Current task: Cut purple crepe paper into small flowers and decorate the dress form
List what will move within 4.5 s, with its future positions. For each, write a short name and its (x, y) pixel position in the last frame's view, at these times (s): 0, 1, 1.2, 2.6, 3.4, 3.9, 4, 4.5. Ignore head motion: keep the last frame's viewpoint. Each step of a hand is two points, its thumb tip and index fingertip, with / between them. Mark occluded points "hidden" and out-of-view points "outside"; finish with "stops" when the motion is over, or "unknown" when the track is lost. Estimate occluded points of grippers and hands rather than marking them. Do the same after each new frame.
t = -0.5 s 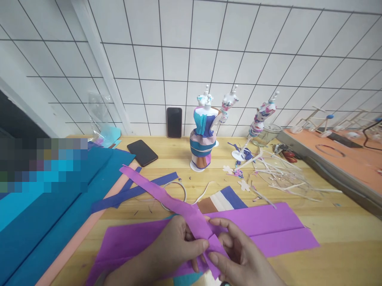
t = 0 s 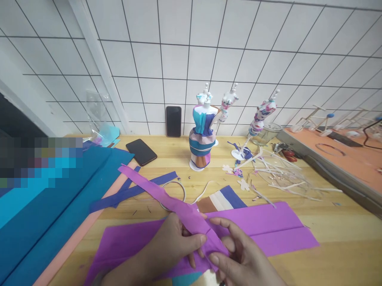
left hand: (207, 239)/(210, 232) (208, 242)/(203, 243) (207, 253)/(212, 232) (208, 227)/(206, 252) (211, 237)/(209, 242) (211, 236)/(210, 244) (212, 237)/(211, 246) (209, 234)/(209, 248)
right hand: (208, 250)/(206, 222) (214, 269)/(207, 219) (219, 273)/(205, 249) (208, 249)/(219, 275) (212, 237)/(207, 245) (211, 241)/(214, 268) (209, 244)/(214, 270) (207, 251)/(217, 275)

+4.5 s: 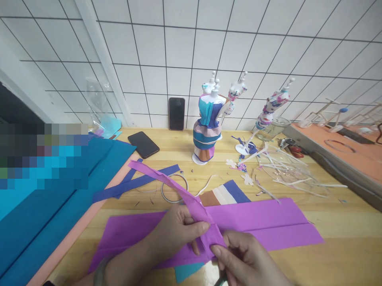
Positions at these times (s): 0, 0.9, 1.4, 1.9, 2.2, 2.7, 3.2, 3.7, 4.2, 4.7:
narrow purple crepe paper strip: (190, 202) (193, 209) (189, 205) (182, 205) (184, 204) (194, 197) (197, 199) (199, 198) (196, 202) (194, 201)
left hand: (212, 226)/(212, 240) (192, 198)/(191, 188) (179, 185)/(175, 183) (171, 172)/(178, 178) (176, 171)/(187, 176) (223, 241)/(223, 243) (223, 245)/(223, 244) (221, 241)/(226, 250) (219, 244)/(224, 249) (218, 241)/(225, 240)
right hand: (210, 243)/(219, 266) (221, 262)/(225, 271) (226, 254)/(223, 264) (214, 261)/(220, 272) (212, 254)/(222, 267) (213, 242)/(218, 258) (216, 234)/(219, 254) (219, 234)/(217, 250) (220, 230)/(218, 245) (225, 243)/(213, 241)

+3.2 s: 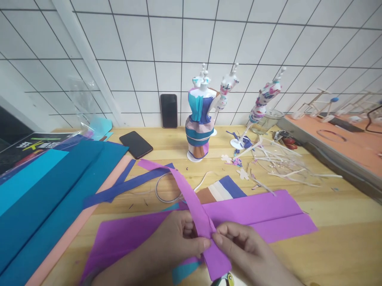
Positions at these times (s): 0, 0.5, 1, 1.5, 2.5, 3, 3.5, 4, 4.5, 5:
left hand: (218, 245)/(219, 243) (216, 241)/(221, 249) (214, 243)/(220, 248) (213, 241)/(220, 239) (214, 245)/(219, 242) (220, 247)/(225, 227) (222, 241)/(223, 242) (214, 232)/(212, 232) stops
right hand: (211, 234)/(215, 253) (214, 233)/(213, 249) (215, 229)/(214, 244) (221, 241)/(208, 241) (222, 232)/(213, 224) (219, 239)/(212, 215) (218, 235)/(209, 211) (213, 246)/(207, 210) (209, 263)/(207, 209) (215, 246)/(209, 209)

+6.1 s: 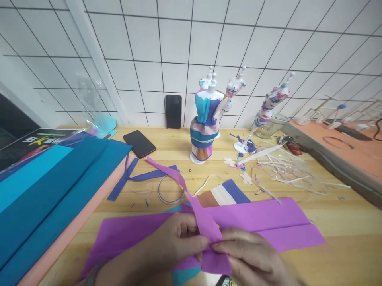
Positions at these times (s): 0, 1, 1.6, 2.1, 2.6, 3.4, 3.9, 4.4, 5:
narrow purple crepe paper strip: (193, 201) (186, 205) (185, 206) (181, 205) (182, 208) (183, 210) (184, 210) (188, 210) (192, 210)
left hand: (217, 242)/(224, 251) (214, 231)/(215, 251) (216, 236)/(217, 250) (212, 229)/(209, 245) (216, 237)/(224, 238) (210, 222)/(212, 231) (212, 233)/(212, 230) (216, 236)/(217, 243) (220, 240)/(225, 250)
right hand: (224, 258)/(212, 247) (214, 240)/(225, 269) (214, 242)/(224, 270) (216, 241)/(219, 239) (213, 243)/(212, 224) (215, 245)/(212, 223) (214, 244)/(210, 222) (217, 238)/(212, 219) (217, 236)/(212, 220)

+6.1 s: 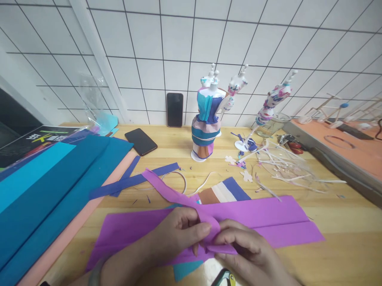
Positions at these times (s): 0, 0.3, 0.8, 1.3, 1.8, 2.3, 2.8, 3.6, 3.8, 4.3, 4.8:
left hand: (215, 228)/(209, 245) (213, 223)/(209, 243) (216, 229)/(219, 242) (220, 243)/(225, 242) (217, 236)/(222, 235) (213, 221)/(214, 232) (210, 222)/(214, 231) (209, 216)/(212, 218) (210, 216)/(211, 220) (218, 229)/(218, 215) (204, 207)/(207, 205)
right hand: (214, 249)/(211, 255) (213, 249)/(216, 266) (214, 242)/(214, 258) (212, 242)/(215, 261) (212, 237)/(213, 254) (214, 232)/(219, 255) (214, 232)/(215, 250) (216, 226)/(219, 228) (216, 227)/(215, 213) (213, 233)/(212, 211) (213, 238)/(213, 211)

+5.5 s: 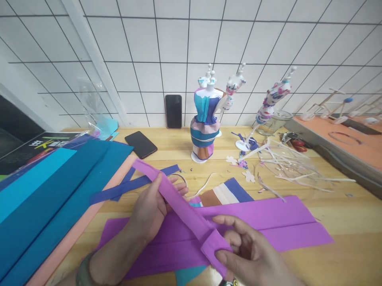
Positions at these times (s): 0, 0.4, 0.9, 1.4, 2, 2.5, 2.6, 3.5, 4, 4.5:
narrow purple crepe paper strip: (184, 210) (194, 207) (191, 209) (191, 207) (191, 206) (191, 207) (192, 207) (197, 209) stops
left hand: (166, 175)/(178, 177) (221, 231)/(225, 236) (217, 226)/(218, 236) (216, 220)/(219, 232) (216, 222)/(220, 233) (216, 226)/(219, 231) (214, 227)/(219, 231) (213, 223)/(220, 232) (213, 220)/(217, 247) (221, 235)/(220, 251)
right hand: (215, 250)/(212, 222) (214, 244)/(213, 213) (220, 236)/(215, 211) (223, 233)/(217, 212) (225, 232)/(217, 212) (219, 262)/(211, 218) (220, 270)/(208, 223) (218, 247)/(219, 266) (217, 237)/(229, 262) (216, 237)/(227, 260)

